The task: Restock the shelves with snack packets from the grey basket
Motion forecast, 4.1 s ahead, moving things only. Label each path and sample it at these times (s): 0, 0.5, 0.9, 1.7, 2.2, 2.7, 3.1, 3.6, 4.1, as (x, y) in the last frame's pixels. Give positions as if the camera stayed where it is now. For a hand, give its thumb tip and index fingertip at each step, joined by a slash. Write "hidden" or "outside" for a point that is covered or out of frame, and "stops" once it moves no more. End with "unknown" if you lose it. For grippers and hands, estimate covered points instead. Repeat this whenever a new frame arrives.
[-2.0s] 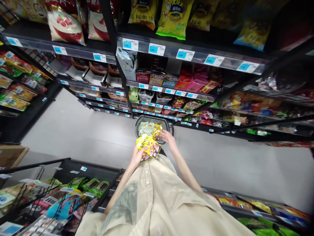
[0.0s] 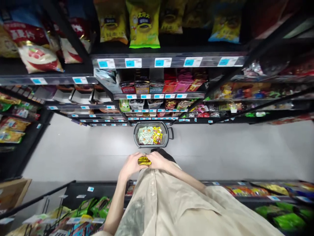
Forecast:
stack of yellow snack packets: (144, 161) (162, 143) (171, 135) (160, 136) (144, 143) (150, 148) (142, 160) stops
left hand: (147, 167)/(147, 159) (164, 145)/(160, 141) (172, 138)/(169, 134) (158, 138)/(160, 134) (138, 143)/(145, 143) (145, 148)/(153, 143) (147, 122)/(148, 117) (147, 119)/(148, 115) (148, 118)/(148, 116)

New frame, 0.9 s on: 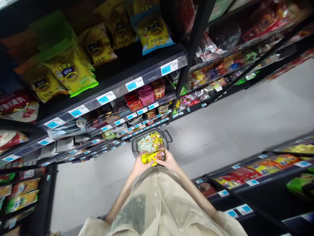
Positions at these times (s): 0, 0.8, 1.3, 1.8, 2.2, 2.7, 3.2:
stack of yellow snack packets: (153, 157) (144, 162) (134, 172) (143, 173) (145, 183) stops
left hand: (154, 161)/(151, 156) (143, 164)/(144, 158) (128, 174)/(135, 172) (137, 176)/(144, 167) (138, 137)/(139, 131) (139, 134)/(138, 129) (139, 132)/(139, 130)
right hand: (156, 160)/(158, 151) (146, 163)/(150, 156) (136, 167)/(135, 167) (145, 169)/(146, 166) (147, 180)/(147, 176) stops

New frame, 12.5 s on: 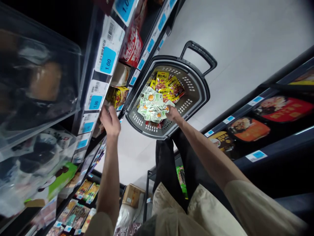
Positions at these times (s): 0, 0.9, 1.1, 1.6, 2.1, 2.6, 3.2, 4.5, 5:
stack of pale green egg snack packets: (151, 107) (154, 108) (153, 107) (154, 106) (155, 107) (155, 106) (158, 108) hidden hidden
pale green egg snack packet: (168, 107) (170, 109) (171, 108) (172, 106) (172, 105) (172, 105) (193, 110) hidden hidden
left hand: (115, 112)/(108, 102) (149, 120)/(149, 118) (146, 117)/(144, 112) (155, 106)/(156, 96) (158, 106)/(157, 96) (161, 103)/(164, 96) (160, 110)/(162, 103) unknown
right hand: (167, 114)/(167, 106) (171, 113)/(172, 113) unknown

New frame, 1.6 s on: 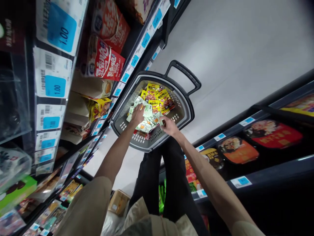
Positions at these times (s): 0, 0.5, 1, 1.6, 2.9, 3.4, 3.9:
pale green egg snack packet: (158, 119) (159, 118) (159, 118) (175, 128) hidden hidden hidden
left hand: (142, 117)/(145, 106) (147, 116)/(147, 107) (150, 114)/(154, 107) (147, 122)/(150, 115) unknown
right hand: (162, 126)/(159, 120) (160, 127)/(158, 123) (161, 127)/(158, 124) (175, 131)/(175, 129) unknown

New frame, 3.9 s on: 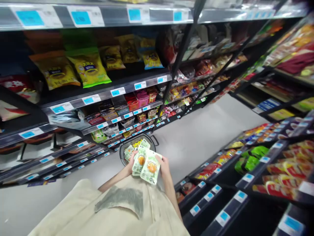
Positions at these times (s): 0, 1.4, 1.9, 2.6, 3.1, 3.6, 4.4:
pale green egg snack packet: (151, 167) (153, 172) (152, 161) (162, 159) (158, 164) hidden hidden
right hand: (155, 155)/(154, 158) (157, 166)/(154, 161) (155, 152)/(154, 152) (167, 152)/(164, 152) (161, 156)/(160, 154) unknown

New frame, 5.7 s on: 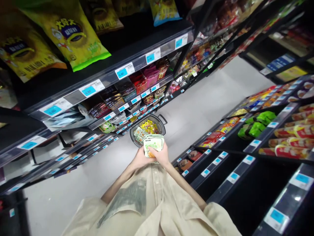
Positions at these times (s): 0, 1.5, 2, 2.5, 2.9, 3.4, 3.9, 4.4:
stack of pale green egg snack packets: (154, 146) (165, 143) (170, 145) (182, 140) (177, 138) (154, 129) (156, 128) (155, 123)
left hand: (157, 161)/(154, 147) (171, 144)/(166, 142) (173, 142)/(171, 143) (184, 136)/(183, 137) (179, 135)/(178, 136) (158, 131)/(154, 131) (160, 130)/(157, 129) (158, 125)/(151, 121)
right hand: (149, 147)/(154, 140) (169, 131)/(169, 137) unknown

